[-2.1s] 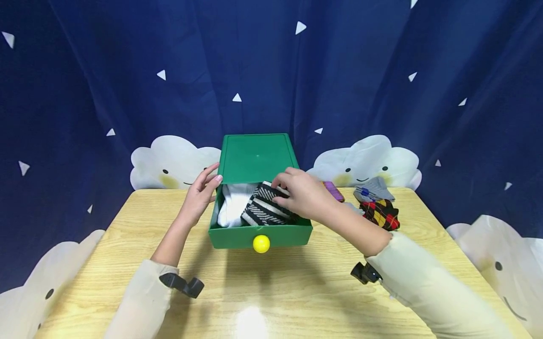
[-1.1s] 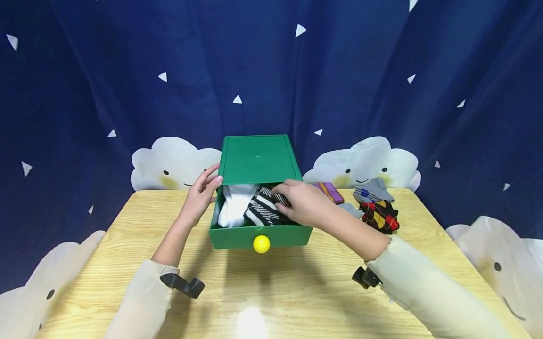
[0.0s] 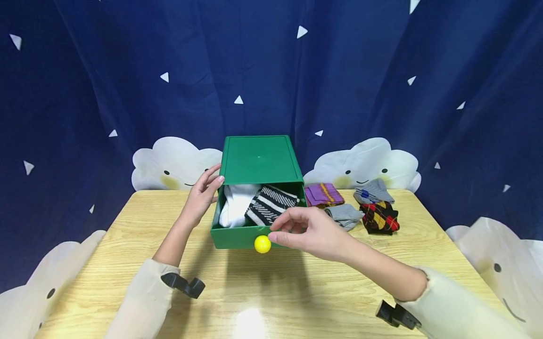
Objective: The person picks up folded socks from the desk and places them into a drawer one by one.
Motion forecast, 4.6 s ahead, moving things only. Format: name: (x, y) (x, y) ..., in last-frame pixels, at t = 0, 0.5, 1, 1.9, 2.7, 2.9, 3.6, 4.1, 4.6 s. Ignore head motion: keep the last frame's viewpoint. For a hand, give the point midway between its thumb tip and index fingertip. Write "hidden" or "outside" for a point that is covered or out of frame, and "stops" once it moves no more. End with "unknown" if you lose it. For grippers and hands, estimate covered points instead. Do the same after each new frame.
black and white striped sock: (271, 205) (271, 205) (271, 205) (272, 203) (271, 189) hidden hidden hidden hidden
green drawer with yellow knob: (261, 231) (261, 231) (261, 231) (261, 225) (261, 201) (261, 197) stops
right hand: (275, 235) (271, 260) (264, 254) (267, 245) (265, 219) (266, 213) (265, 205) (266, 208) (269, 221)

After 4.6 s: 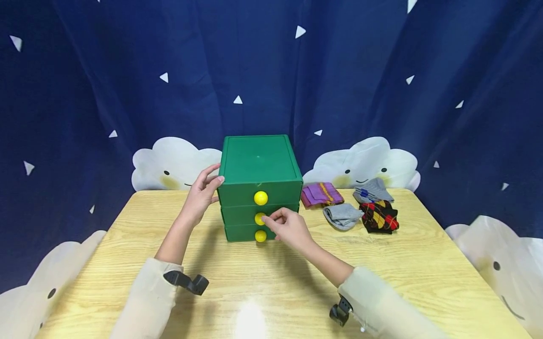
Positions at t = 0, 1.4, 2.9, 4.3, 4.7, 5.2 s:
green drawer with yellow knob: (260, 217) (259, 217) (261, 237) (262, 249) stops
right hand: (268, 220) (261, 220) (261, 253) (267, 276) (287, 263) (323, 225)

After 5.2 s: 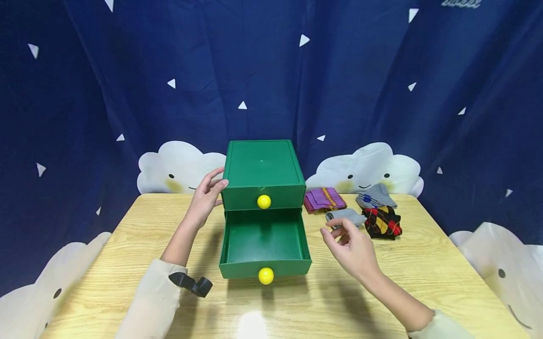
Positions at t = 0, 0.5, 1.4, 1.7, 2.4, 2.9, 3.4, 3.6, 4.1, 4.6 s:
right hand: (325, 229) (346, 224) (358, 221) (352, 224) (354, 218) (358, 214) (359, 212) (357, 211) (356, 208) (357, 207)

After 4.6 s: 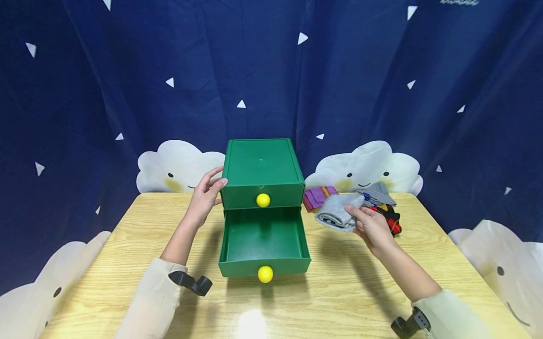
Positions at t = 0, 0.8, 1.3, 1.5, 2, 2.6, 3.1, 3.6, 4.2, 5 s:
light gray folded sock: (339, 212) (324, 220) (311, 226) (306, 227) (293, 231) (277, 232) (262, 236) (254, 232) (247, 233) (248, 230)
right hand: (356, 205) (335, 213) (319, 219) (314, 219) (302, 223) (286, 225) (270, 229) (263, 226) (256, 225) (254, 220)

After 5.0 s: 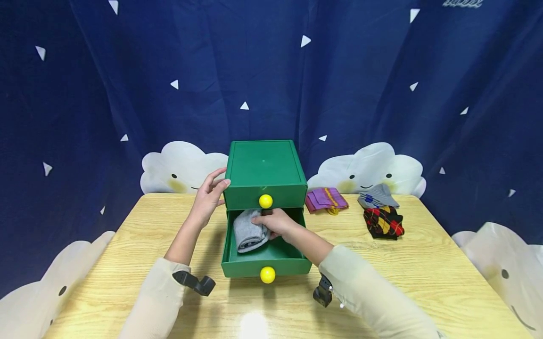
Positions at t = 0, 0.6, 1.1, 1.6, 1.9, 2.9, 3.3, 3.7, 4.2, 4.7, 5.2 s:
right hand: (257, 221) (259, 217) (260, 219) (261, 225) (264, 228) (294, 216) (316, 209) (337, 205) (367, 201) (391, 207) (407, 220)

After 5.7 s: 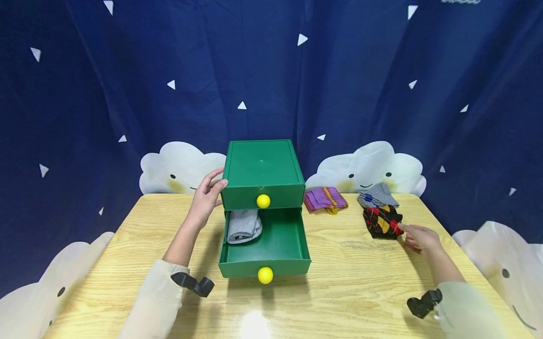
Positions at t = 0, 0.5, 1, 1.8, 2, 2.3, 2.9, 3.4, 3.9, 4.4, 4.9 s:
black, red and yellow argyle sock: (383, 222) (382, 222) (382, 221) (382, 222) (382, 223) (380, 218) (368, 211) (362, 210) (353, 210) (342, 217) (325, 227)
right hand: (407, 227) (399, 222) (395, 227) (394, 224) (395, 223) (392, 218) (379, 208) (372, 207) (369, 206) (358, 211) (337, 219)

